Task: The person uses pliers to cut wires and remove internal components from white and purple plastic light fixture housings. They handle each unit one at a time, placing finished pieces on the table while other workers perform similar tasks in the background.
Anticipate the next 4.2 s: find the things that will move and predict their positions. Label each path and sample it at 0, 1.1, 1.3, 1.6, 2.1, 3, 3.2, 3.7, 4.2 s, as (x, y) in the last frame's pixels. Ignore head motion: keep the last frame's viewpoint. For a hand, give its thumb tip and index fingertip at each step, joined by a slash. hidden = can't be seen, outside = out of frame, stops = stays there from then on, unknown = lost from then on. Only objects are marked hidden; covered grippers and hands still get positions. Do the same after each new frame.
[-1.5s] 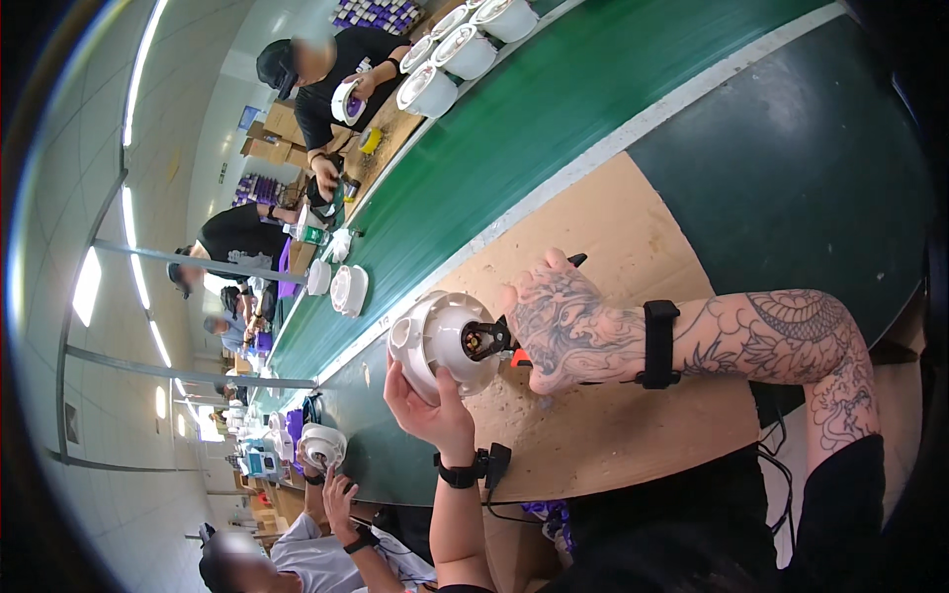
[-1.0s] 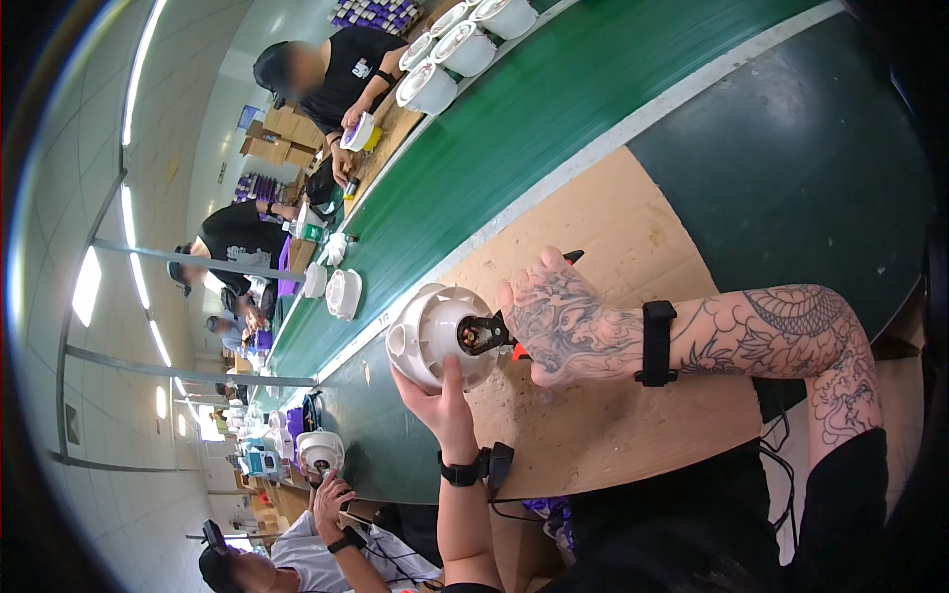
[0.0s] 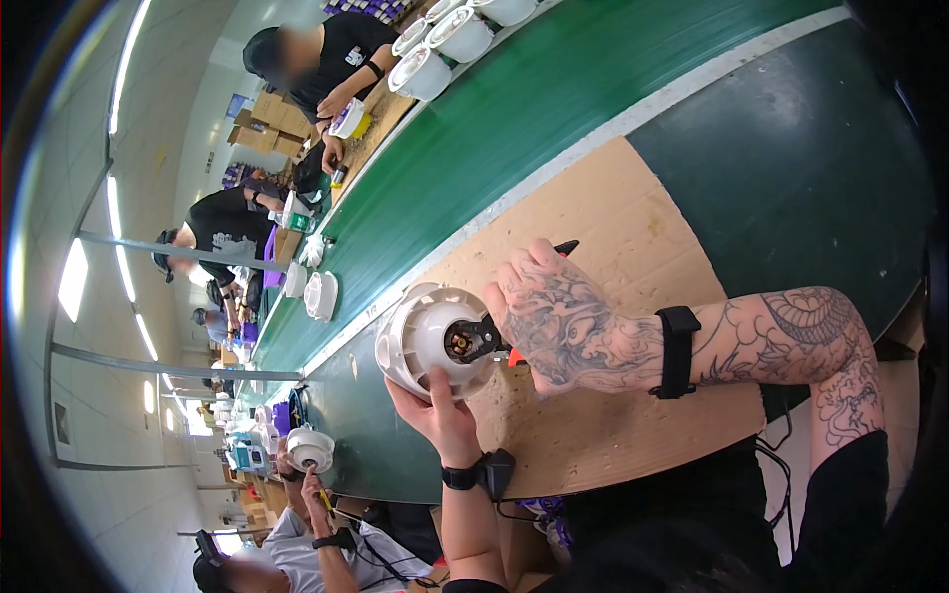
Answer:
white plastic fixture housing: (436, 342) (438, 344) (432, 347) (414, 349) (409, 344) (405, 344) (407, 344) (448, 350) (458, 347)
red and black pliers: (497, 337) (512, 337) (516, 341) (507, 341) (506, 356) (503, 347) (512, 352) (513, 336) (519, 342)
left hand: (434, 367)/(398, 346) (451, 365)/(406, 351) (452, 371)/(394, 363) (447, 375)/(380, 374) (447, 376)/(378, 374) (424, 388)/(372, 383) (421, 392)/(376, 378) (407, 362)/(405, 348) (427, 350)/(408, 340)
right hand: (550, 347)/(527, 308) (553, 365)/(542, 325) (552, 379)/(563, 353) (533, 381)/(546, 350) (521, 397)/(540, 380) (527, 380)/(543, 375) (537, 393)/(554, 367) (554, 353)/(532, 309) (567, 359)/(547, 320)

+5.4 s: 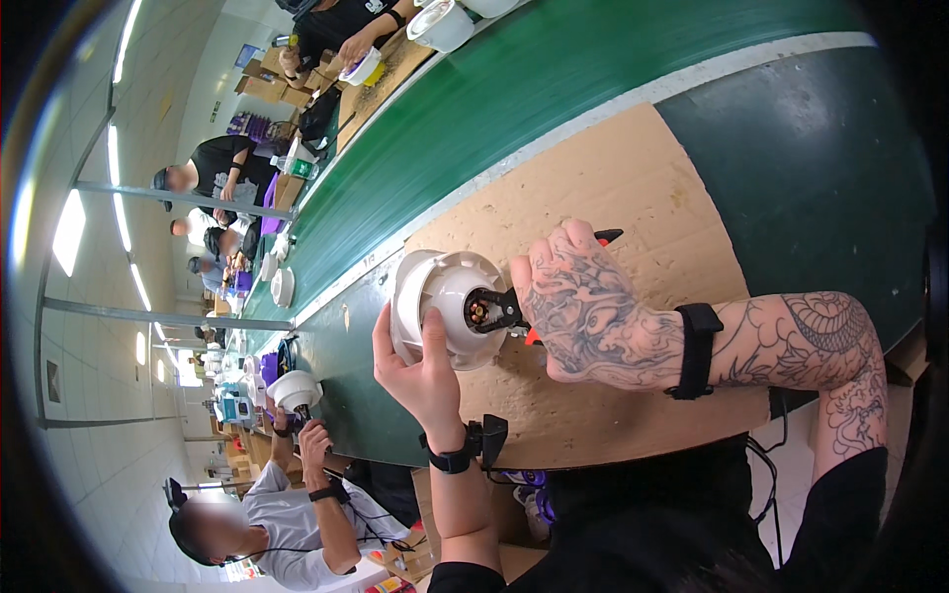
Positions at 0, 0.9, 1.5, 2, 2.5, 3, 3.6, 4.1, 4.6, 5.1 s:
white plastic fixture housing: (449, 308) (451, 306) (459, 296) (461, 291) (461, 290) (461, 290) (458, 291) stops
red and black pliers: (516, 310) (514, 305) (518, 297) (522, 292) stops
left hand: (427, 309)/(401, 297) (417, 306)/(399, 293) (432, 296)/(408, 284) (437, 290)/(410, 280) (440, 291)/(409, 282) (442, 290)/(409, 282) (443, 290)/(406, 284) (448, 288)/(408, 279) (447, 289)/(406, 281) (431, 278)/(407, 268)
right hand: (568, 334)/(553, 289) (566, 329)/(551, 280) (574, 314)/(557, 268) (577, 317)/(562, 271) (579, 313)/(563, 267) (572, 322)/(559, 278) (564, 314)/(555, 263) (570, 316)/(559, 269) (563, 321)/(565, 290) (581, 307)/(561, 261)

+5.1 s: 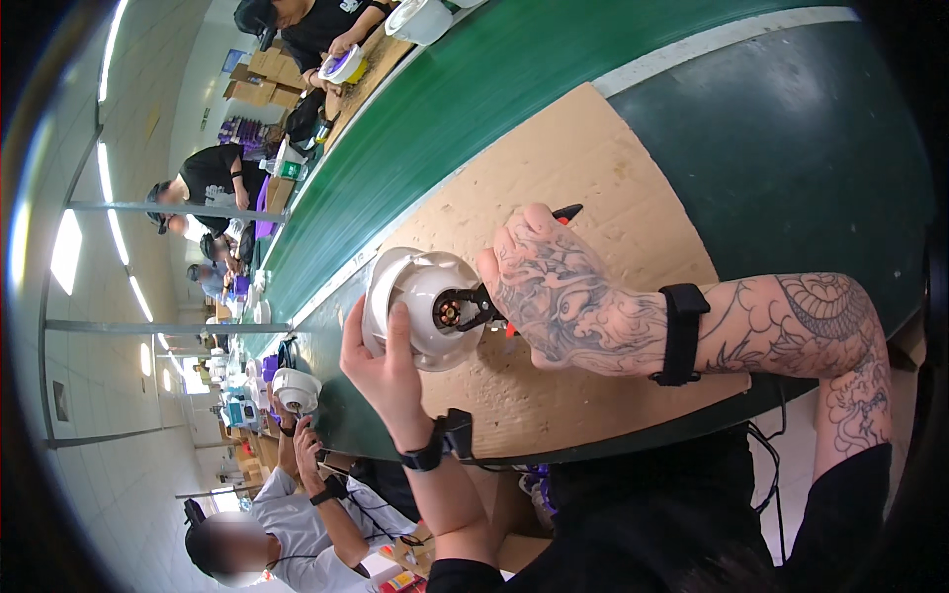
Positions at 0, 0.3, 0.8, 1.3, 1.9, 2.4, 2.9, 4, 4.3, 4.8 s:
white plastic fixture housing: (424, 308) (410, 321) (425, 335) (434, 331) (438, 328) (436, 331) (440, 330) (414, 296) (423, 238) (426, 244)
red and black pliers: (488, 305) (495, 327) (481, 330) (485, 324) (485, 320) (486, 322) (489, 322) (510, 271) (518, 238) (520, 243)
left hand: (399, 303)/(377, 293) (391, 301)/(367, 292) (419, 286)/(418, 296) (427, 283)/(423, 287) (435, 272)/(423, 283) (433, 275)/(424, 286) (434, 274)/(426, 282) (343, 266)/(336, 273) (332, 264)/(311, 254) (325, 262)/(316, 256)
right hand: (552, 321)/(528, 276) (551, 366)/(537, 319) (537, 336)/(506, 294) (536, 350)/(511, 286) (549, 342)/(518, 286) (533, 342)/(512, 287) (545, 346)/(519, 291) (528, 295)/(554, 284) (545, 242)/(551, 270) (552, 248)/(558, 280)

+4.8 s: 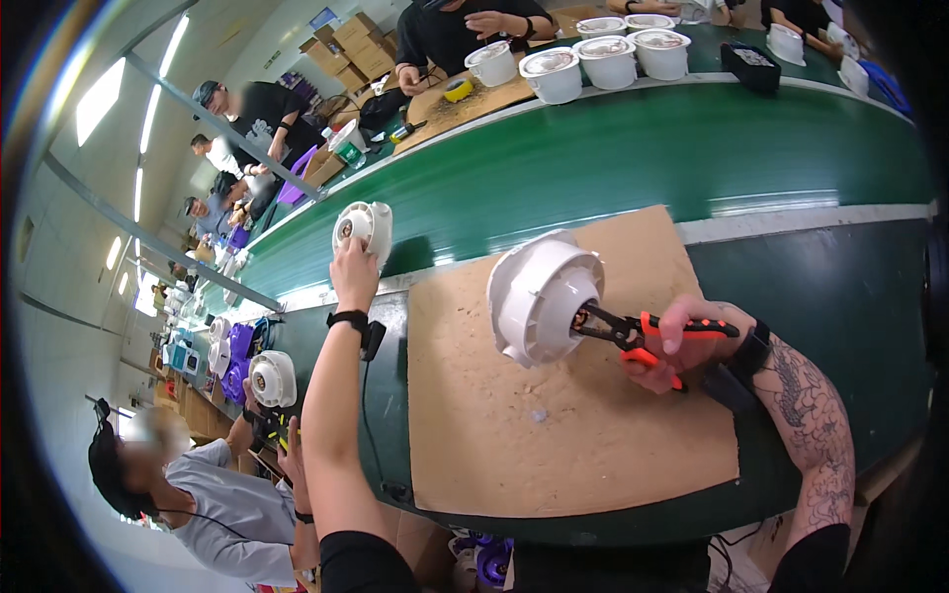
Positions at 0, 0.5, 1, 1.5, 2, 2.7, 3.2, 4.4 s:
white plastic fixture housing: (544, 298) (542, 298) (529, 318) (521, 334) (516, 344) (528, 346) (502, 345) (510, 352)
white plastic fixture housing: (362, 236) (454, 317) stops
red and black pliers: (635, 334) (620, 341) (614, 344) (607, 358) (603, 361) (613, 368) (594, 378) (607, 374)
left hand: (372, 256)/(366, 246) (464, 365)/(456, 328) (538, 329)/(479, 278) (537, 359)/(472, 314) (529, 363)/(471, 322) (499, 358)/(464, 313) (492, 382)/(416, 343) (538, 384)/(470, 354)
right hand: (667, 349)/(651, 375) (630, 369)/(648, 373) (624, 392)/(646, 363) (621, 403)/(639, 351) (620, 403)/(635, 357) (646, 402)/(649, 349) (623, 417)/(633, 362) (618, 419)/(630, 375)

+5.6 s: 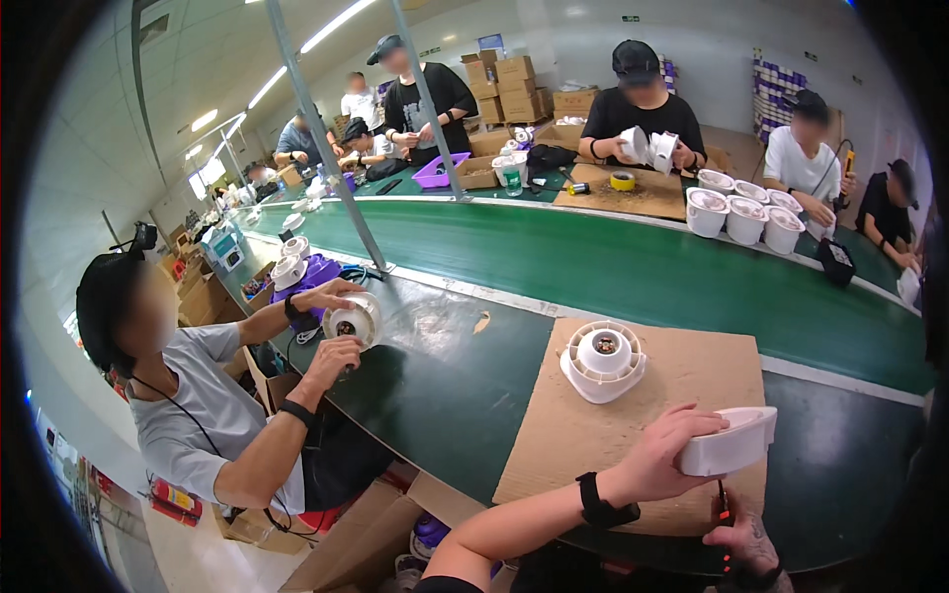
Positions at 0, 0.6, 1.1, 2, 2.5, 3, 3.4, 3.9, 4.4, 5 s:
white plastic fixture housing: (727, 440) (714, 427) (671, 407) (666, 422) (665, 420) (660, 383) (679, 392) (683, 401) (645, 366) (661, 394)
red and black pliers: (725, 511) (718, 497) (747, 471) (713, 421) (711, 424) (710, 429) (723, 450) (726, 455) (784, 484) (752, 463)
left hand: (712, 473)/(723, 420) (710, 448)/(713, 400) (663, 370)/(662, 363) (671, 390)/(666, 377) (671, 391)/(664, 375) (681, 393)/(658, 354) (696, 407)/(674, 376) (699, 415)/(678, 384) (667, 376)/(651, 362) (713, 437)/(714, 407)
right hand: (709, 540)/(716, 510) (717, 521)/(699, 514) (739, 504)/(765, 470) (741, 415)/(743, 398) (741, 437)/(745, 412) (713, 466)/(737, 448) (712, 474)/(728, 471) (719, 487)/(738, 471) (777, 513)/(799, 489) (748, 495)/(765, 463)

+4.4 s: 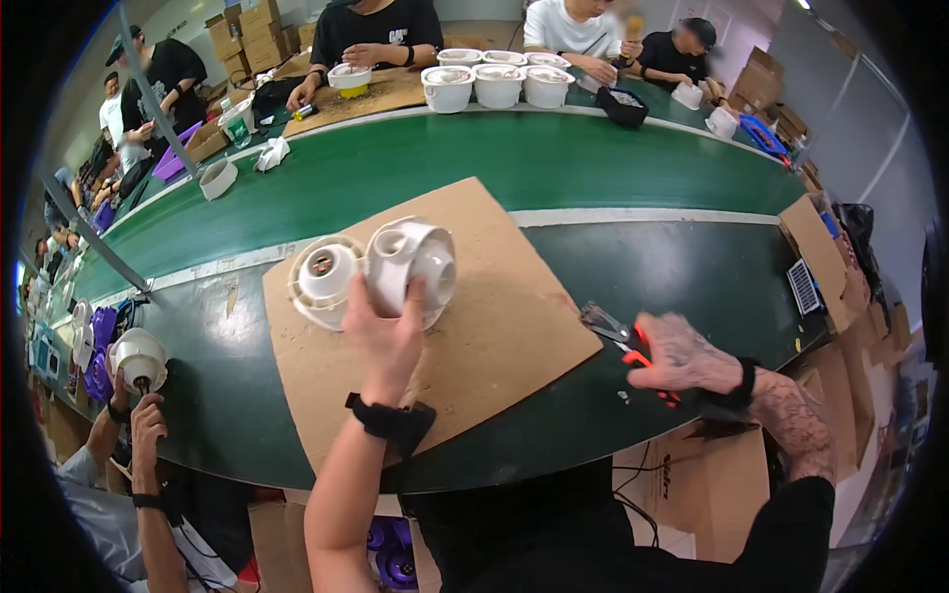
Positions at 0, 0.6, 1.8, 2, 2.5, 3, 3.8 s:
white plastic fixture housing: (411, 270) (437, 292) (356, 171) (344, 180) (336, 177) stops
white plastic fixture housing: (328, 279) (328, 279) (328, 279) (328, 279) (328, 279) (356, 272) (362, 283)
red and black pliers: (629, 341) (573, 333) (558, 411) (558, 396) (558, 395) (569, 364) (502, 275)
left hand: (415, 275)/(392, 267) (500, 326)/(488, 290) (403, 185)/(396, 174) (415, 178)/(401, 161) (366, 210)/(346, 187) (370, 314)/(321, 250) (347, 298)/(340, 271)
right hand: (637, 373)/(651, 340) (588, 368)/(590, 327) (585, 428)/(570, 391) (584, 419)/(568, 384) (585, 419)/(568, 381) (590, 398)/(573, 364) (526, 303)/(515, 288)

